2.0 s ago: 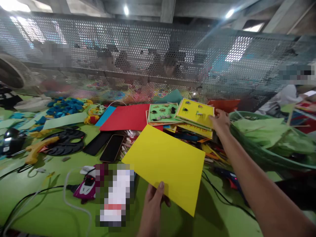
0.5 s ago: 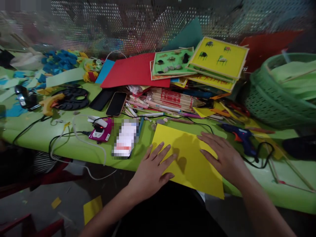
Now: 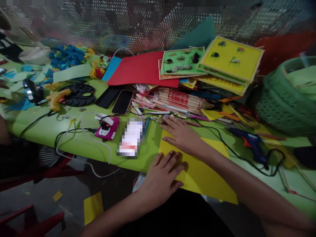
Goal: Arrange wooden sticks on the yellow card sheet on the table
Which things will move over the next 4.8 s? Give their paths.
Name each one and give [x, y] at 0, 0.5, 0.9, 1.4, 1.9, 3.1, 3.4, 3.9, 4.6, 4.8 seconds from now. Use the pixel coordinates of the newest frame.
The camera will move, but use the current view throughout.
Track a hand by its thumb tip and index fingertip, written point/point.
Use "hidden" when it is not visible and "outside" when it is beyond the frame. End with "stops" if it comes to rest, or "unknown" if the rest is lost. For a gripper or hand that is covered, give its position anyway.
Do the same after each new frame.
yellow card sheet: [197, 166] [192, 155] [189, 155] stops
black glue gun cord: [197, 121] [197, 121] [197, 121] [172, 116] [150, 111] [180, 116] stops
left hand: [183, 183]/[186, 164] [177, 170]/[183, 155] [169, 166]/[177, 155] [178, 165]/[183, 151] [179, 166]/[182, 151] [178, 164]/[181, 150] [177, 163]/[180, 150] stops
right hand: [163, 137]/[160, 126] [202, 141]/[195, 125] [209, 168]/[205, 151] [194, 128]/[184, 124] [150, 110]/[146, 112] [200, 107]/[197, 106] [205, 108]/[201, 109] [199, 112]/[199, 111] [218, 102]/[219, 102] [241, 100]/[248, 99]

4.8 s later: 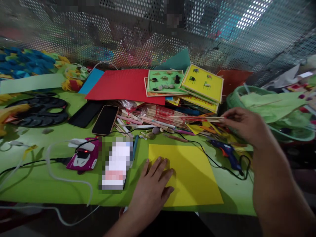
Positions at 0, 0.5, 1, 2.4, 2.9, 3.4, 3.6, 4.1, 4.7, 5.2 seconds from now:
wooden stick: [205, 118] [196, 116] [187, 113] [171, 162] [154, 162] [185, 177] [174, 170] [171, 155] [168, 142] [171, 149]
wooden stick: [205, 120] [196, 117] [187, 114] [173, 163] [156, 164] [186, 179] [175, 171] [167, 132] hidden hidden
clear and red chopstick wrapper: hidden hidden [186, 113] [185, 177] hidden hidden hidden hidden hidden hidden
left hand: [171, 186]/[175, 171] [170, 187]/[173, 172] [168, 184]/[174, 169] [179, 168]/[180, 162] [129, 149]/[133, 149] [168, 163]/[173, 163] [165, 163]/[171, 163] [163, 175]/[164, 162] [163, 176]/[161, 159] [162, 173]/[161, 159]
right hand: [219, 120]/[223, 118] [184, 114]/[189, 114] [191, 114]/[194, 113] [192, 191]/[191, 197] unknown

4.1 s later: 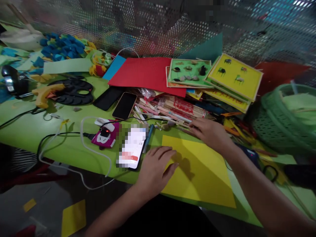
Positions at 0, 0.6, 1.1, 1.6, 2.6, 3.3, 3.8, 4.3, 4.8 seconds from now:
wooden stick: [185, 147] [184, 136] [185, 143] [185, 142] [186, 142] [186, 141] [188, 143] [186, 142] [186, 141]
left hand: [176, 164]/[178, 153] [174, 166]/[173, 150] [173, 163]/[174, 150] [173, 162]/[173, 151] [170, 158]/[172, 150] [170, 158]/[171, 149] [170, 160]/[171, 151] [171, 158]/[171, 148] [171, 157]/[172, 147]
right hand: [190, 128]/[190, 129] [196, 141]/[191, 139] [196, 146]/[189, 143] [195, 146]/[188, 143] [212, 154]/[206, 148] [210, 153]/[204, 145] [209, 155]/[204, 146] [210, 154]/[204, 145] [215, 152]/[208, 144]

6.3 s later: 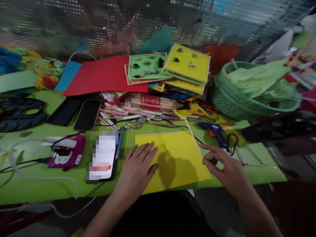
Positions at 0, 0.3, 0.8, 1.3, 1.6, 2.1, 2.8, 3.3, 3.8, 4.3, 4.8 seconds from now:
wooden stick: [195, 140] [192, 154] [190, 154] [189, 155] [189, 155] [190, 159] stops
left hand: [156, 162]/[158, 150] [177, 165]/[179, 150] [182, 159]/[184, 144] [186, 158]/[186, 143] [186, 158]/[186, 143] [184, 157]/[186, 143] [182, 157]/[184, 142] stops
right hand: [206, 159]/[202, 148] [205, 176]/[199, 169] [202, 173]/[195, 167] [199, 173]/[192, 167] [198, 173]/[192, 168] [204, 169]/[197, 164] [204, 173]/[195, 164] [202, 171]/[193, 163] [201, 172]/[193, 162] [199, 171]/[191, 162] [200, 172]/[193, 161]

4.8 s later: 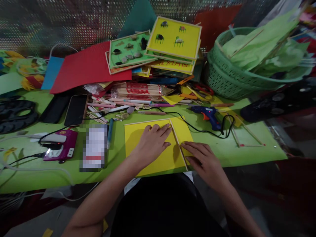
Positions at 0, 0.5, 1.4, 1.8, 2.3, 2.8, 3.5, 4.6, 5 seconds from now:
pink pencil: [152, 113] [152, 113] [152, 113] [151, 116] [153, 130] [183, 146] [197, 113] [185, 117] [185, 117]
left hand: [169, 142]/[172, 128] [156, 150]/[159, 137] [144, 145]/[147, 134] [142, 141]/[143, 127] [139, 135]/[141, 129] [169, 151]/[165, 154] [170, 138]/[169, 139] [171, 136]/[170, 135] [171, 136]/[171, 134]
right hand: [189, 156]/[182, 146] [187, 139]/[179, 130] [152, 112]/[155, 112] [150, 115]/[151, 114] [148, 132]/[147, 131] [184, 137]/[179, 145] [206, 110]/[204, 112] [181, 114]/[183, 116] [179, 116]/[181, 117]

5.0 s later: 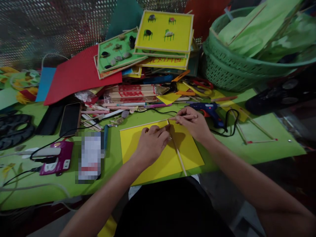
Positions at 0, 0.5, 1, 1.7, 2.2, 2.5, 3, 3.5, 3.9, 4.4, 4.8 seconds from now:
pink pencil: [182, 117] [182, 118] [182, 118] [183, 119] [184, 122] [185, 125] [192, 137] [196, 145] [196, 145] [195, 145] [198, 149]
left hand: [169, 139]/[169, 136] [168, 138]/[168, 137] [168, 138]/[168, 136] [168, 138]/[167, 136] [167, 138]/[166, 135] [167, 138]/[166, 134] [168, 137]/[169, 129] [170, 139]/[169, 136] [171, 139]/[171, 137] stops
right hand: [176, 116]/[178, 117] [175, 116]/[178, 117] [175, 118]/[177, 119] [176, 118]/[178, 120] [178, 122]/[179, 124] [180, 126]/[181, 128] [184, 136]/[186, 139] [187, 145]/[189, 147] [187, 145]/[190, 147] [187, 145]/[190, 148] [190, 149]/[194, 152]

